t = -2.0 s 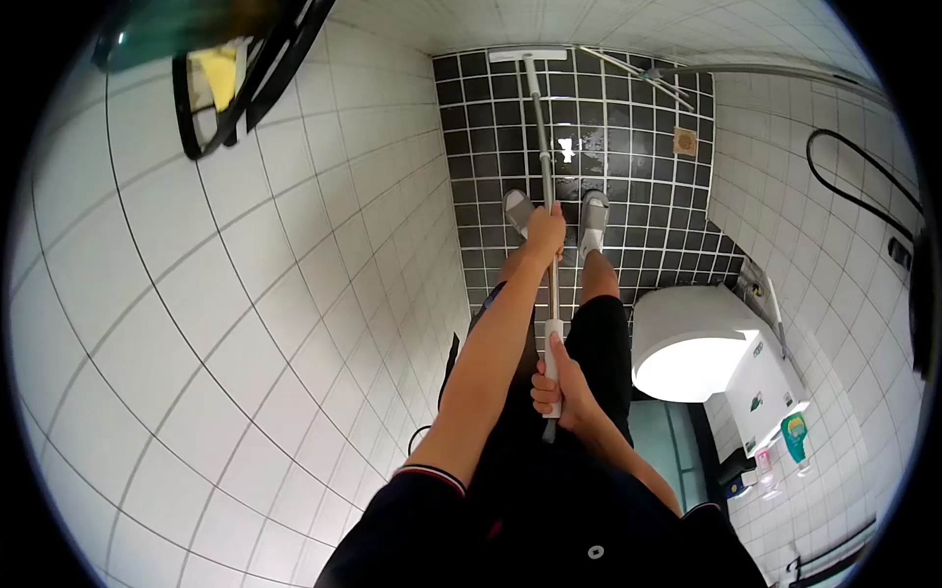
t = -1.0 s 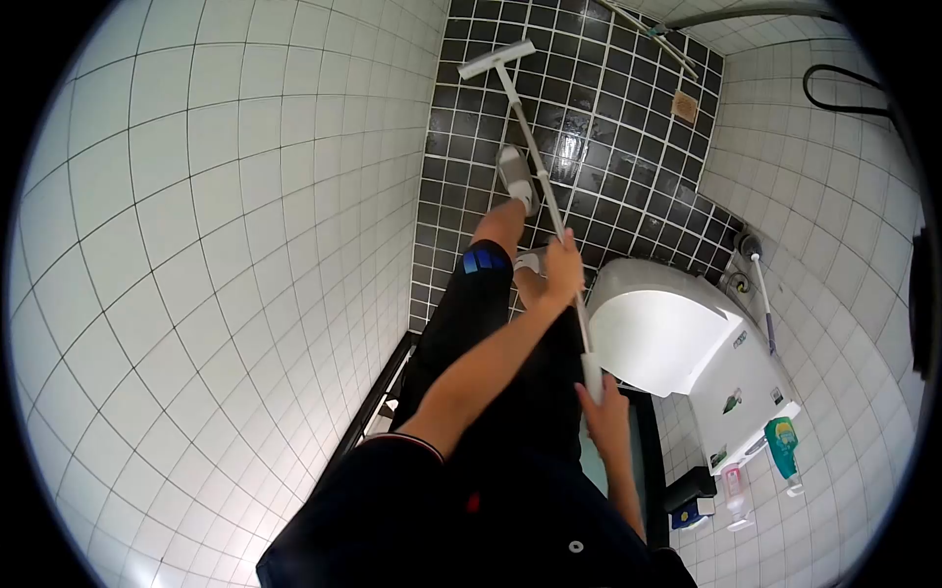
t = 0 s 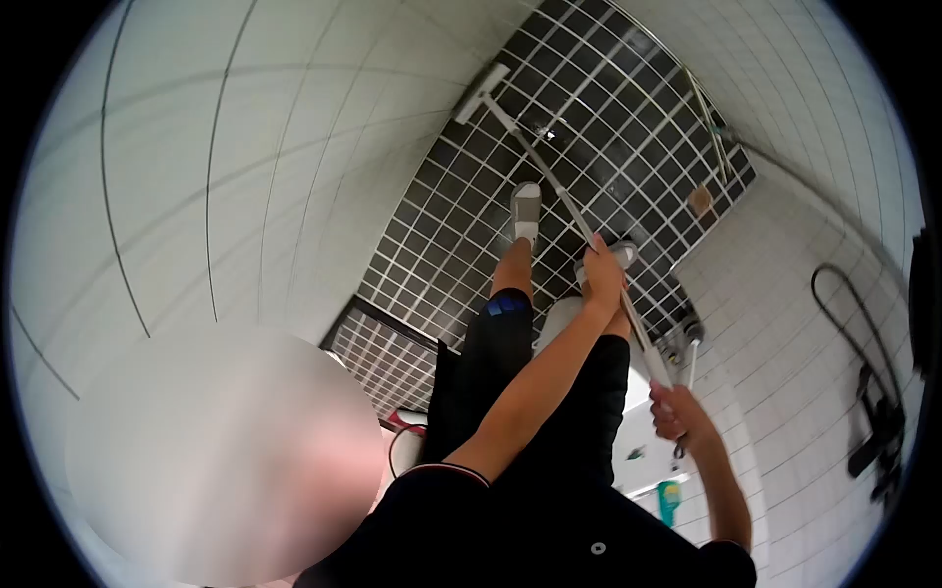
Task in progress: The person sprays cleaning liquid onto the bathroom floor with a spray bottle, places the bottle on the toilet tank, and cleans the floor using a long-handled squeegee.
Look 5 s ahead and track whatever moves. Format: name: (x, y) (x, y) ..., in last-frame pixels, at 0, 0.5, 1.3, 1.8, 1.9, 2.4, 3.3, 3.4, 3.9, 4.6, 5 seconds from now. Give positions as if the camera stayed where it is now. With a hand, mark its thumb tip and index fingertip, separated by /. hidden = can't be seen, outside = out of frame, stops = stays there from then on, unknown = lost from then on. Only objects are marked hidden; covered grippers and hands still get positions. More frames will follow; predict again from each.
white long-handled squeegee: (568, 201) (615, 220) (608, 233) (602, 225) (596, 221) (603, 215) (621, 219) (626, 226) (628, 224) (583, 237) (585, 234)
left hand: (599, 237)/(612, 257) (628, 224)/(636, 236) (630, 236)/(629, 240) (621, 243)/(623, 256) (616, 242)/(621, 255) (631, 232)/(635, 248) (638, 223)/(647, 239) (642, 230)/(647, 245) (638, 232)/(639, 242) (595, 254)/(589, 260) (600, 248)/(603, 261)
right hand: (654, 389)/(662, 403) (705, 355)/(706, 368) (705, 347)/(695, 367) (698, 364)/(688, 382) (690, 362)/(680, 380) (710, 363)/(699, 386) (719, 382)/(703, 410) (717, 391)/(701, 419) (707, 387)/(690, 411) (650, 398)/(639, 417) (680, 369)/(672, 389)

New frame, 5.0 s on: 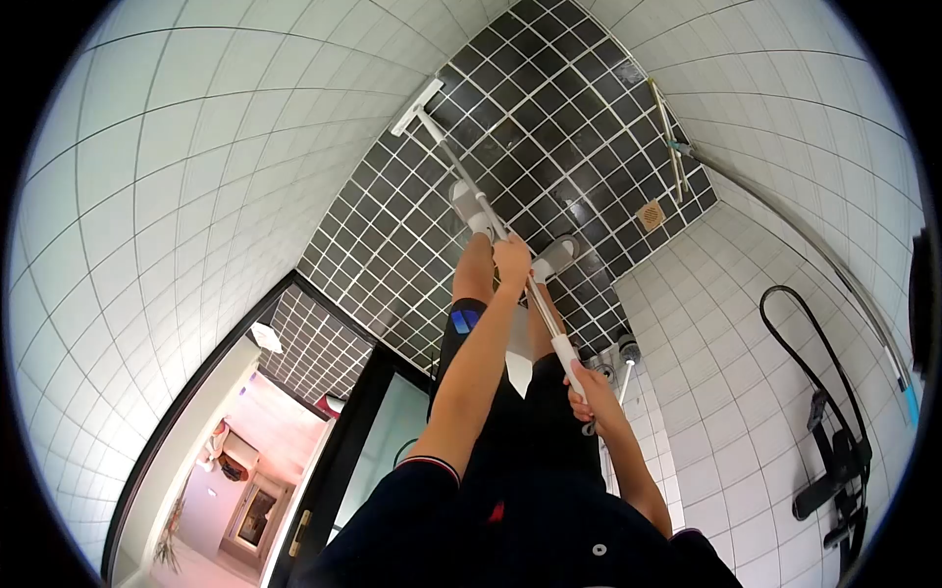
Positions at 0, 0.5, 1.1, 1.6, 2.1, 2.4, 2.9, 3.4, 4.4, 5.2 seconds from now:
white long-handled squeegee: (487, 209) (537, 218) (561, 234) (529, 215) (521, 207) (555, 259) (590, 323) (562, 316) (476, 321) (534, 304)
left hand: (511, 231)/(515, 247) (552, 236)/(555, 251) (566, 253)/(575, 268) (539, 231)/(548, 247) (540, 229)/(548, 245) (574, 285)/(583, 304) (604, 354)/(609, 371) (577, 340)/(585, 358) (497, 338)/(509, 354) (559, 327)/(574, 349)
right hand: (576, 362)/(567, 385) (616, 368)/(606, 389) (636, 391)/(624, 412) (614, 377)/(596, 387) (612, 370)/(594, 385) (622, 426)/(615, 442) (618, 479)/(619, 493) (601, 466)/(606, 482) (547, 447)/(559, 457) (603, 443)/(610, 458)

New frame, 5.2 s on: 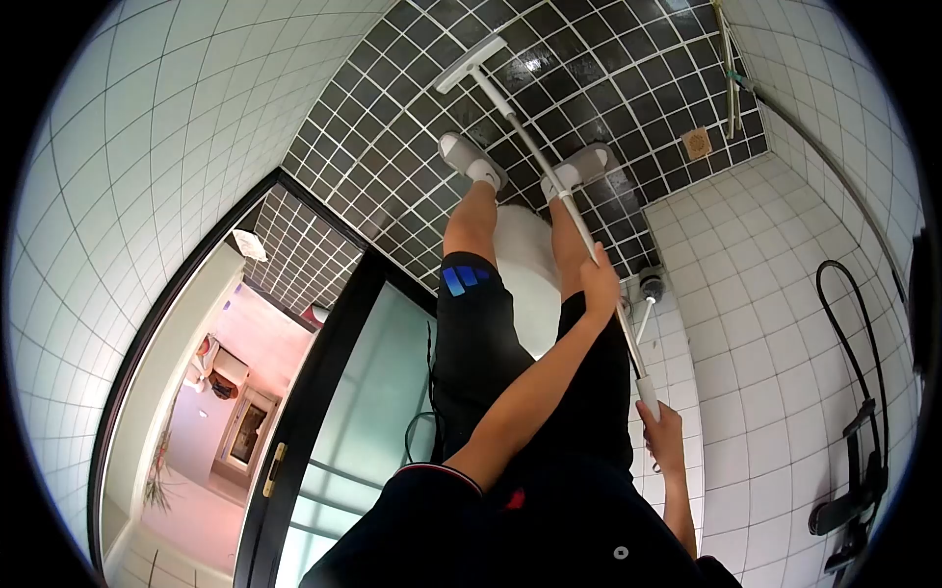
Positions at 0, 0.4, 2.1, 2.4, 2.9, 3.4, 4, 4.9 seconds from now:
white long-handled squeegee: (571, 207) (613, 193) (638, 169) (638, 179) (494, 186) (319, 243) (388, 177) (265, 231)
left hand: (599, 243)/(614, 274) (633, 232)/(643, 257) (542, 200)/(537, 197) (472, 227)/(467, 225) (406, 346)/(415, 340) (342, 333)/(357, 327) (332, 309)/(335, 314) (207, 327)/(204, 321)
right hand: (640, 404)/(643, 423) (665, 401)/(665, 419) (666, 379)/(646, 407) (663, 380)/(645, 408) (527, 363)/(522, 365) (337, 319)/(340, 320) (415, 185)/(393, 197) (261, 241)/(252, 247)

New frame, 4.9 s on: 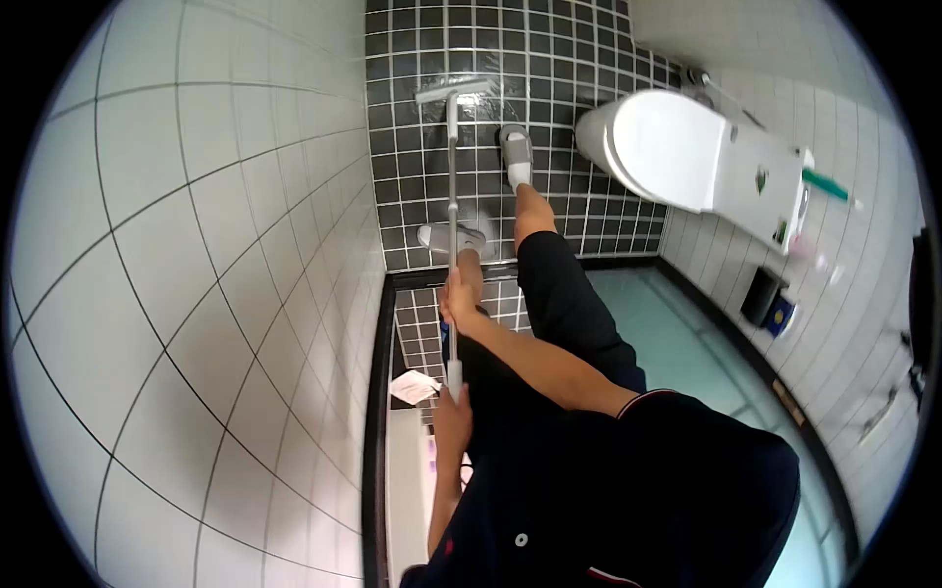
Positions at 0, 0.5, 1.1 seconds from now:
white long-handled squeegee: (453, 223) (515, 168) (465, 214)
left hand: (465, 386)/(452, 392) (490, 304)/(470, 311) (385, 384)/(368, 376)
right hand: (452, 256)/(445, 277) (506, 191)/(486, 218) (435, 258)/(417, 281)

